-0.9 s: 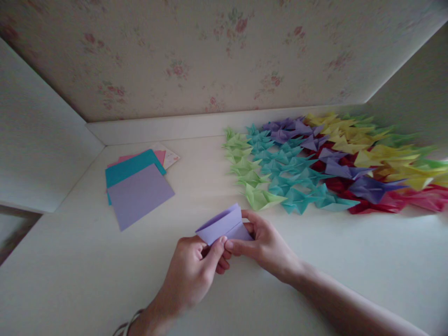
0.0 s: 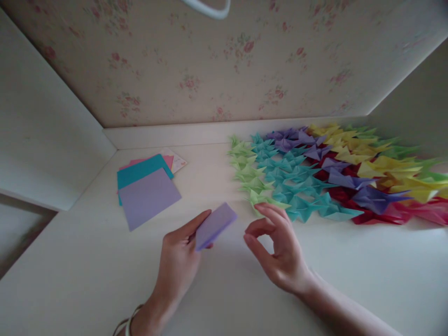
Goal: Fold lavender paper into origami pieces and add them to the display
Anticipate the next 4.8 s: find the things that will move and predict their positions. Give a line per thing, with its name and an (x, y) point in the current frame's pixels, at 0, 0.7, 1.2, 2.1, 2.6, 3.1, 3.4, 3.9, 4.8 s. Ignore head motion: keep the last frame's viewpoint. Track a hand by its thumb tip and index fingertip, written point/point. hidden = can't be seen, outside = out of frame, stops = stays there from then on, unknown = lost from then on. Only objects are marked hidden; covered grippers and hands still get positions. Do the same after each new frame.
folded lavender paper: (216, 226) (228, 223) (231, 219) (232, 222) (234, 225) (232, 225) (234, 223) (234, 224) (221, 212)
left hand: (208, 225)/(212, 215) (217, 221)/(209, 204) (221, 226)/(222, 218) (228, 232)/(226, 229) (233, 236)/(235, 243) (233, 238)/(234, 249) (231, 236)/(232, 248) (231, 237)/(231, 249) (217, 221)/(217, 233)
right hand: (250, 236)/(256, 210) (241, 245)/(236, 243) (242, 225)/(243, 240) (246, 229)/(247, 223) (242, 225)/(243, 236) (241, 225)/(240, 230) (232, 238)/(236, 223) (232, 240)/(235, 221) (254, 218)/(242, 216)

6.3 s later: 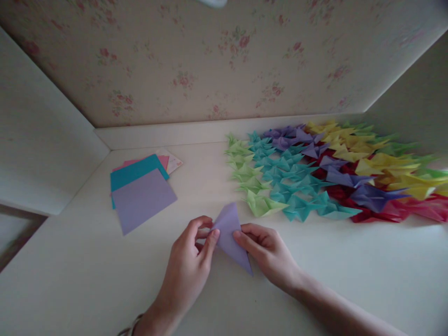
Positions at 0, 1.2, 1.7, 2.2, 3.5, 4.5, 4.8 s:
folded lavender paper: (230, 235) (229, 225) (231, 234) (231, 253) (243, 244) (257, 260) (239, 243)
left hand: (217, 230)/(215, 225) (226, 244)/(227, 242) (222, 239)/(227, 237) (240, 257)/(240, 241) (247, 295)/(236, 233) (244, 275)/(246, 253) (220, 237)/(219, 251)
right hand: (233, 233)/(231, 247) (238, 229)/(239, 230) (233, 238)/(224, 241) (235, 241)/(229, 234) (248, 224)/(244, 207) (237, 255)/(247, 205) (249, 243)/(240, 229)

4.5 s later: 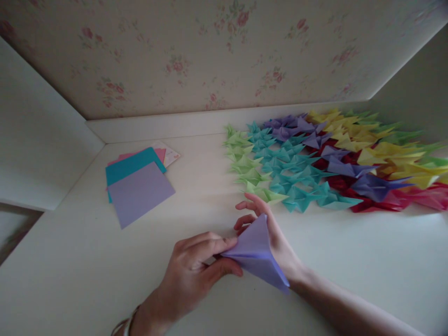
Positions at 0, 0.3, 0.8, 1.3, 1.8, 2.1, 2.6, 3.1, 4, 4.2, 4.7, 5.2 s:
folded lavender paper: (255, 251) (237, 235) (223, 237) (225, 236) (233, 253) (234, 243) (237, 253) (233, 270) (221, 258) (218, 256) (224, 250) (227, 238)
left hand: (243, 266)/(244, 245) (218, 229)/(218, 242) (205, 220)/(212, 231) (208, 220)/(215, 226) (224, 231)/(222, 247) (225, 230)/(225, 249) (231, 235)/(228, 254) (224, 233)/(229, 254) (215, 219)/(208, 242) (215, 217)/(215, 234) (216, 219)/(218, 212) (227, 252)/(233, 232)
right hand: (235, 246)/(246, 197) (247, 235)/(238, 221) (232, 230)/(229, 249) (227, 236)/(227, 253) (231, 230)/(236, 247) (236, 220)/(239, 238) (231, 226)/(229, 238) (228, 243)/(221, 252) (241, 222)/(231, 231) (242, 239)/(229, 221) (241, 239)/(227, 238) (239, 238)/(229, 227)

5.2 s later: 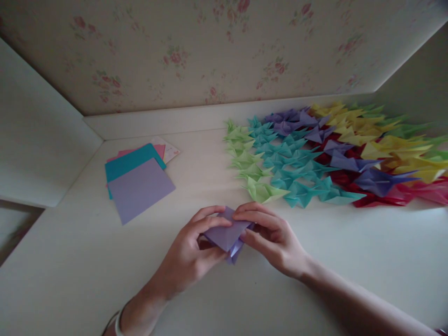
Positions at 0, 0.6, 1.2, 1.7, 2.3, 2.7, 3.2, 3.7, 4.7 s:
folded lavender paper: (228, 233) (228, 235) (226, 232) (227, 238) (229, 242) (228, 245) (228, 246) (237, 253) (239, 249)
left hand: (229, 247)/(234, 227) (229, 244)/(234, 229) (227, 237)/(231, 225) (232, 234)/(236, 246) (224, 228)/(230, 220) (223, 227)/(225, 215) (223, 227)/(227, 218) (233, 238)/(236, 217) (234, 231)/(244, 240)
right hand: (241, 234)/(231, 223) (244, 251)/(239, 229) (246, 231)/(238, 232) (242, 224)/(236, 234) (237, 227)/(235, 234) (234, 230)/(230, 230) (234, 230)/(230, 231) (237, 225)/(232, 220) (237, 221)/(235, 217)

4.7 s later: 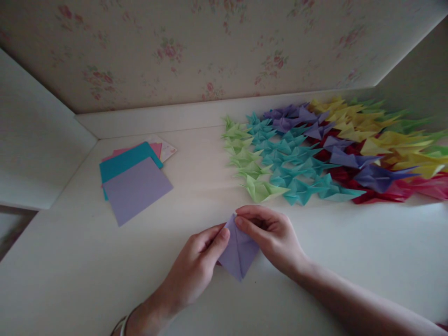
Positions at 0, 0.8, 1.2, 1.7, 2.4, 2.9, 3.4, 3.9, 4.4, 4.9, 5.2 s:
folded lavender paper: (238, 249) (244, 229) (242, 232) (235, 256) (226, 251) (221, 257) (218, 249) (224, 257) (221, 257) (218, 253) (218, 251)
left hand: (233, 231)/(243, 239) (221, 226)/(226, 222) (220, 228)/(223, 221) (239, 242)/(228, 259) (223, 223)/(219, 243) (217, 218)/(215, 236) (211, 215)/(209, 231) (219, 222)/(219, 236) (219, 222)/(218, 239) (215, 218)/(213, 235) (215, 217)/(212, 234)
right hand: (236, 220)/(234, 216) (247, 202)/(246, 202) (245, 207)/(244, 207) (230, 228)/(228, 228) (227, 232)/(225, 237) (229, 232)/(223, 233) (235, 227)/(227, 223) (227, 247)/(218, 228) (229, 243)/(220, 226) (236, 237)/(228, 220) (238, 236)/(230, 218)

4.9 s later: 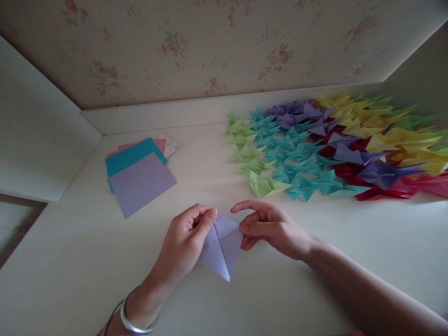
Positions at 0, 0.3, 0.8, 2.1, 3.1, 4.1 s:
folded lavender paper: (221, 245) (221, 243) (220, 245) (237, 262) (216, 247) (234, 235)
left hand: (218, 211)/(216, 227) (218, 210)/(215, 227) (218, 210)/(215, 227) (235, 224)/(235, 233) (219, 211)/(219, 207) (221, 224)/(230, 221)
right hand: (239, 229)/(231, 213) (240, 229)/(233, 212) (239, 229)/(232, 212) (228, 252)/(220, 220) (240, 240)/(224, 231) (254, 229)/(242, 223)

